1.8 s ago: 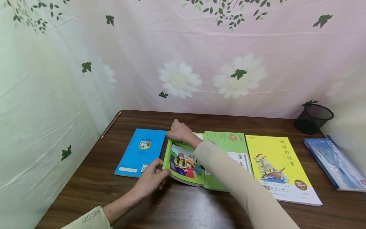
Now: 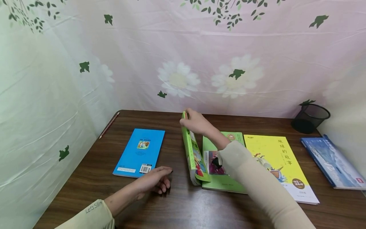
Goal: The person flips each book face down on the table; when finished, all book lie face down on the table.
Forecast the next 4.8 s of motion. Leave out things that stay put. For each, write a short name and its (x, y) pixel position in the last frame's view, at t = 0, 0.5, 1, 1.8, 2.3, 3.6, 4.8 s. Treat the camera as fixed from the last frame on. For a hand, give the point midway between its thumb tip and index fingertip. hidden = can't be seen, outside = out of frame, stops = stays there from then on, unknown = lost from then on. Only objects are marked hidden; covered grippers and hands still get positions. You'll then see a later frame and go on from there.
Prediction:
lime green book with cartoon family cover: (193, 153) (190, 146) (183, 141) (180, 137) (181, 139) (182, 150) (181, 156)
left hand: (174, 172) (175, 172) (176, 170) (175, 167) (170, 166) (165, 169) (163, 174)
right hand: (185, 115) (188, 110) (187, 109) (186, 105) (191, 107) (198, 125) (199, 135)

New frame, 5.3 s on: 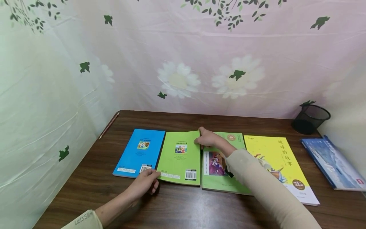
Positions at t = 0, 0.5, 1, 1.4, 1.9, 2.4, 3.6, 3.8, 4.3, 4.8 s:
left hand: (162, 176) (162, 174) (165, 176) (169, 188) stops

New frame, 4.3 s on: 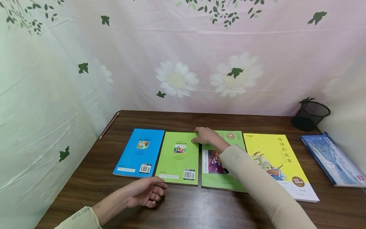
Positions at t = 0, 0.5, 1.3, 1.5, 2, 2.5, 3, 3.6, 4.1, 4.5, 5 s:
left hand: (168, 187) (166, 186) (166, 186) (166, 187) (172, 191) (184, 191) (194, 193) (203, 194) (203, 190) stops
right hand: (196, 136) (195, 137) (195, 137) (195, 137) (198, 137) (221, 133) (237, 134) (241, 135) stops

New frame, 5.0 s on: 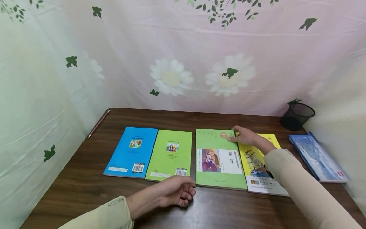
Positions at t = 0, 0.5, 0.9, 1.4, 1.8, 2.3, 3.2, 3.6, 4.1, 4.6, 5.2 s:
left hand: (199, 187) (199, 184) (197, 184) (192, 185) (189, 186) (186, 184) (198, 188) (198, 185) (204, 184) (203, 181) (202, 176)
right hand: (233, 135) (233, 135) (233, 135) (233, 135) (233, 135) (233, 135) (233, 135) (233, 135) (233, 134) (232, 134) (194, 128)

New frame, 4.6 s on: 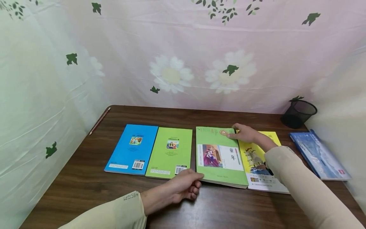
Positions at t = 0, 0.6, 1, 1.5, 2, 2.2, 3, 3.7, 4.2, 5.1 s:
larger light green book with purple picture: (220, 155) (217, 154) (216, 153) (218, 153) (221, 152) (223, 150) (221, 139) (223, 139) (225, 141) (224, 148)
left hand: (203, 178) (202, 174) (201, 173) (204, 172) (211, 171) (211, 170) (208, 171) (209, 171) (208, 175) (205, 177)
right hand: (233, 131) (194, 125) (198, 134) (201, 130) (203, 122) (208, 117) (228, 100) (235, 99) (239, 101) (240, 116)

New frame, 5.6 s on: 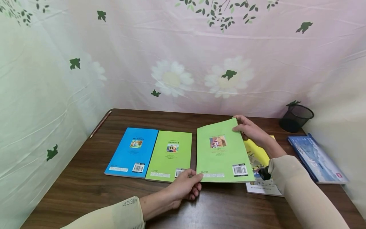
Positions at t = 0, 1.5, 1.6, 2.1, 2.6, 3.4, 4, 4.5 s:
larger light green book with purple picture: (222, 151) (217, 160) stops
left hand: (204, 178) (201, 187) (201, 187) (200, 188) (200, 187) (207, 194) (209, 202) (208, 201)
right hand: (236, 124) (233, 138) stops

